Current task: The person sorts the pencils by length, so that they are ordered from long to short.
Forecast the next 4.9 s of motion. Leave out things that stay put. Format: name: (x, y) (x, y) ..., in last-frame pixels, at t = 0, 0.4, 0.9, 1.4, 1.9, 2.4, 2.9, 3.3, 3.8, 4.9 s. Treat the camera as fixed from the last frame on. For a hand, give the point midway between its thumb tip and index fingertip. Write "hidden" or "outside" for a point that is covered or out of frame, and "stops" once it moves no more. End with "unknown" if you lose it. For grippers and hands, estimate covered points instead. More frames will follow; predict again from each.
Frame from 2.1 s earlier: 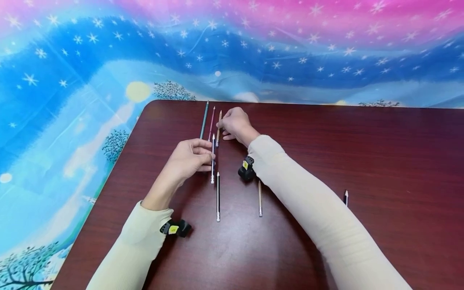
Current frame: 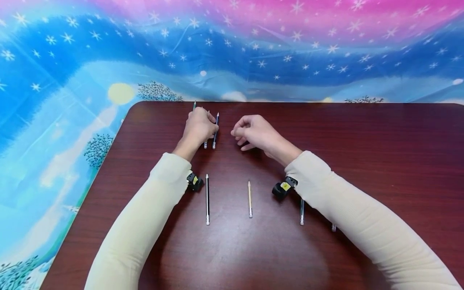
left hand: (218, 125) (216, 126) (216, 125) (217, 125) (217, 125) (218, 125) (218, 125) (218, 125) (217, 122) (198, 166)
right hand: (236, 132) (236, 132) (235, 132) (235, 133) (235, 132) (235, 132) (236, 133) (236, 132) (242, 130) (304, 162)

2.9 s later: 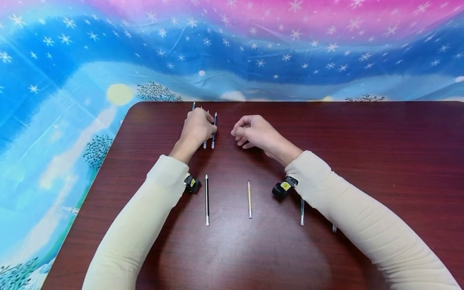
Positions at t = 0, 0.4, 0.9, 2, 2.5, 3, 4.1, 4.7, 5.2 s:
left hand: (217, 125) (217, 125) (216, 122) (197, 167) (200, 190) (205, 196) (213, 196) stops
right hand: (235, 133) (235, 132) (241, 130) (304, 162) (311, 187) (309, 194) (303, 197) stops

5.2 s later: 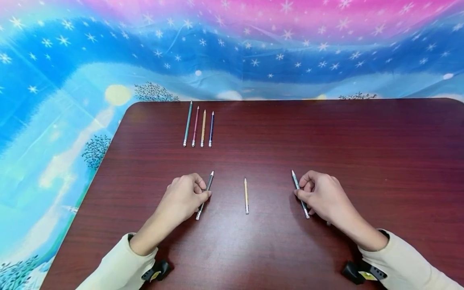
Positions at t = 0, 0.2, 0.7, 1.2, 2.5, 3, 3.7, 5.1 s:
black pencil: (206, 195) (206, 195) (205, 193) (210, 186) (218, 134) (221, 129) stops
short teal pencil: (300, 194) (300, 194) (301, 193) (304, 189) (291, 173) stops
left hand: (208, 193) (207, 193) (205, 192) (211, 185) (221, 130) (224, 125) stops
right hand: (301, 192) (302, 192) (302, 192) (304, 187) (292, 170) (291, 169) (294, 166) (294, 167)

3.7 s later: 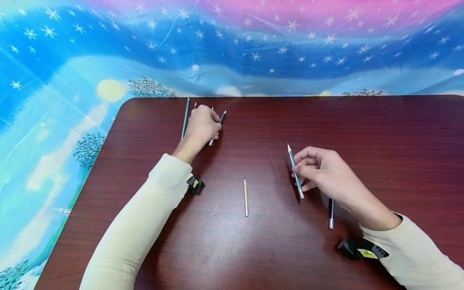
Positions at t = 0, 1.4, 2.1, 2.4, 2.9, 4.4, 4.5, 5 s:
left hand: (222, 124) (222, 123) (223, 123) (223, 123) (218, 121) (204, 130) stops

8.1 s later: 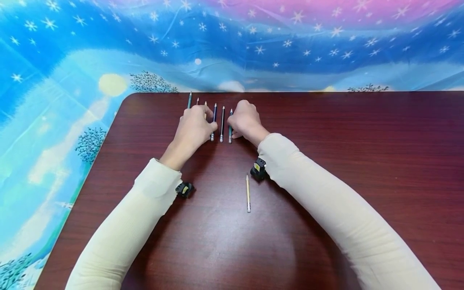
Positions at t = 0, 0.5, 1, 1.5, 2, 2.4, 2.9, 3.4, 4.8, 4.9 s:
left hand: (216, 120) (215, 121) (216, 122) (216, 121) (217, 121) (217, 121) (217, 120) (216, 121) (245, 191) (246, 193)
right hand: (236, 120) (234, 121) (236, 121) (236, 121) (236, 120) (235, 121) (236, 121) (238, 119) (338, 190) (341, 195)

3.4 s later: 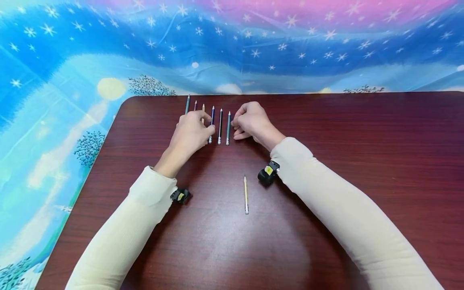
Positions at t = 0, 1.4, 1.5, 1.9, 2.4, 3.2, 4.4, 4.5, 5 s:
short dark blue pencil: hidden (332, 204) (332, 204) (333, 205) (333, 205) (334, 203) (251, 136) (248, 134) (240, 129)
short yellow pencil: (246, 194) (246, 194) (246, 194) (246, 196) (250, 196) (251, 194) (224, 165) stops
left hand: (214, 123) (243, 192) (244, 194) (248, 197) (256, 200) (251, 201) (224, 164) stops
right hand: (236, 121) (334, 190) (338, 196) (335, 203) (334, 205) (334, 202) (252, 133) (249, 131) (241, 124)

